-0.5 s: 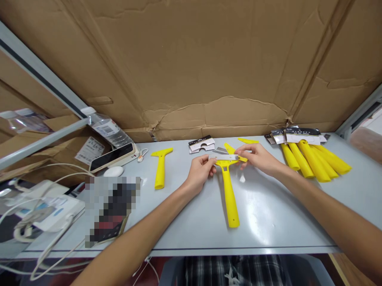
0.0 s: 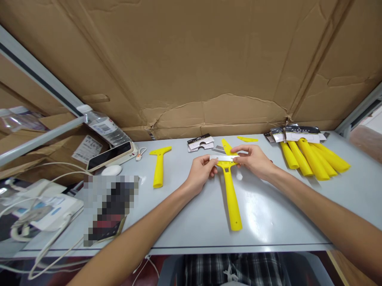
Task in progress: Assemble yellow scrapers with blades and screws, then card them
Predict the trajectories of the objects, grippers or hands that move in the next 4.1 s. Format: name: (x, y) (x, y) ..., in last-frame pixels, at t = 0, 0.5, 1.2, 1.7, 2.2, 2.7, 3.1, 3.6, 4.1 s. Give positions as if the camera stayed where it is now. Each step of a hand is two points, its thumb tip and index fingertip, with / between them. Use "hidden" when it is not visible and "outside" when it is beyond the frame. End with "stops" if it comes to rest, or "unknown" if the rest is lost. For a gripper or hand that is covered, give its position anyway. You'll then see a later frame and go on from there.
yellow scraper cover plate: (228, 149) (224, 151) (223, 158) (222, 160) (222, 158) (211, 149) (213, 149) (211, 156) (207, 150)
left hand: (219, 159)/(218, 164) (221, 160)/(219, 155) (223, 163)/(216, 152) (222, 162)/(219, 160) (222, 161)/(219, 158) (213, 153)/(210, 151) (208, 149)/(202, 138) (209, 150)/(209, 149) (204, 147)/(204, 145)
right hand: (232, 160)/(230, 152) (229, 164)/(227, 157) (228, 166)/(230, 157) (227, 164)/(228, 163) stops

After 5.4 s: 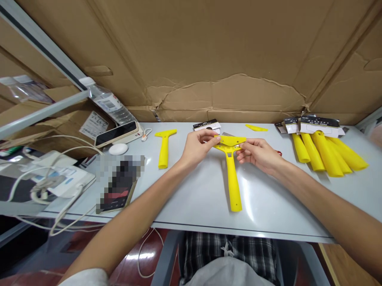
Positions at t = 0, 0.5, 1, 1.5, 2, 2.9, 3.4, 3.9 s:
left hand: (224, 137)/(219, 136) (224, 137)/(220, 136) (223, 137)/(222, 140) (222, 144)/(218, 136) (224, 145)/(225, 137) (218, 146)/(223, 142) stops

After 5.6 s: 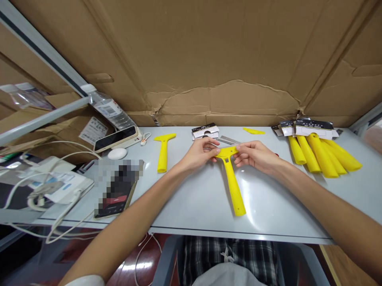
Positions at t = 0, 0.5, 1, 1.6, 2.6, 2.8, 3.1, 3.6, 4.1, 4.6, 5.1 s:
yellow scraper handle with blade: (233, 183) (231, 176) (226, 176) (225, 177) (208, 170) (208, 170) (208, 170) (207, 171) (205, 175) (205, 177) (204, 179)
yellow scraper cover plate: (227, 152) (227, 147) (227, 147) (227, 149) (219, 144) (219, 143) (219, 144) (219, 143) (222, 147) (225, 150) (226, 152)
left hand: (222, 150)/(219, 146) (218, 147)/(217, 151) (218, 143)/(219, 149) (224, 145)/(223, 151) (219, 148)/(218, 149) (220, 148)/(218, 149) (221, 148)/(219, 150) (219, 148)/(220, 150) (223, 151)/(223, 154) (225, 155)/(225, 158) (227, 158)/(226, 161)
right hand: (235, 147)/(232, 153) (238, 148)/(237, 150) (237, 149)/(238, 152) (235, 150)/(235, 152) (246, 146)/(245, 147) (246, 148)/(245, 149) (244, 150)/(244, 151) (238, 150)/(234, 151) (241, 150)/(234, 151) (243, 154)/(238, 153) (242, 152)/(238, 152)

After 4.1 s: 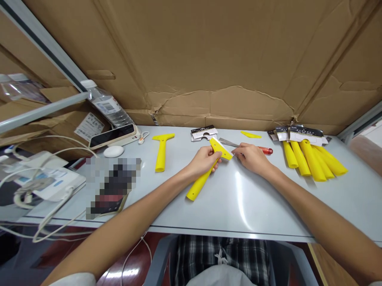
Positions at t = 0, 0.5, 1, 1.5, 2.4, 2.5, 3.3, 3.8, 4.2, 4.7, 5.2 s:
yellow scraper handle with blade: (203, 176) (203, 177) (202, 180) (203, 184) (203, 186) (203, 186) (203, 185) (203, 185) stops
yellow scraper cover plate: (221, 149) (223, 152) (224, 154) (227, 158) (227, 159) (226, 158) (226, 158) (226, 157) (225, 156) (226, 157) (225, 153)
left hand: (221, 153)/(221, 155) (223, 157)/(223, 160) (225, 159)/(224, 162) (228, 163)/(226, 167) (228, 164)/(225, 168) (228, 164)/(225, 169) (228, 164)/(226, 168) (228, 164)/(225, 168) (228, 163)/(225, 168) (227, 162)/(226, 165) (227, 159)/(226, 162)
right hand: (239, 153)/(231, 153) (240, 156)/(236, 156) (239, 154)/(236, 154) (227, 154)/(226, 153) (227, 156)/(224, 155) (228, 156)/(224, 156) (229, 156)/(225, 154) (231, 157)/(225, 154) (232, 157)/(225, 153) (235, 155)/(226, 148) (229, 155)/(228, 152)

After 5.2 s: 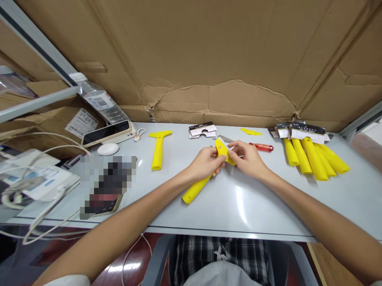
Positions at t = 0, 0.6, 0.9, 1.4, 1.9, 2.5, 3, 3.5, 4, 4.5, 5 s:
yellow scraper handle with blade: (202, 181) (201, 175) (208, 162) (215, 155) (215, 155) (207, 156) (201, 166) (204, 168) (203, 169) stops
yellow scraper cover plate: (224, 151) (221, 146) (225, 143) (224, 143) (224, 143) (220, 141) (213, 135) (215, 139) (215, 140) stops
left hand: (227, 157)/(225, 161) (222, 152)/(224, 155) (222, 155)/(216, 129) (219, 155)/(223, 139) (220, 156)/(221, 139) (214, 154)/(218, 139) (222, 143)/(211, 149) (223, 150)/(215, 151) (223, 150)/(217, 150) stops
right hand: (228, 153)/(227, 150) (225, 156)/(227, 162) (227, 153)/(229, 156) (227, 152)/(230, 157) (227, 153)/(230, 158) (235, 138)/(230, 150) (231, 155)/(226, 148) (228, 150)/(225, 150) (231, 151)/(230, 152) stops

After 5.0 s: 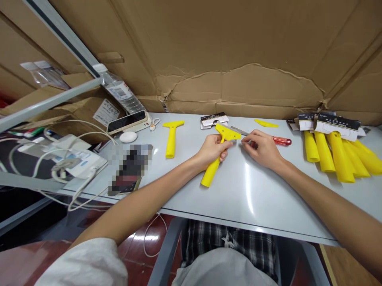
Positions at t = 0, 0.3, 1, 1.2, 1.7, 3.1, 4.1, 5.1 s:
red-handled screwdriver: (276, 141) (276, 141) (276, 141) (276, 141) (276, 141) (267, 138) (298, 128) (301, 131)
small metal screw: (242, 141) (244, 136) (240, 139) (240, 140) (240, 142) (232, 133) stops
left hand: (237, 143)/(230, 144) (237, 145)/(231, 146) (240, 148)/(235, 149) (239, 148)/(234, 149) (239, 149)/(235, 150) (232, 142)/(225, 141) stops
right hand: (245, 143)/(242, 143) (245, 136)/(244, 138) (241, 139)/(241, 140) (241, 140)/(241, 142) (239, 142)/(240, 142) (264, 135)/(265, 127) (302, 132)/(308, 127) (301, 137)/(312, 132)

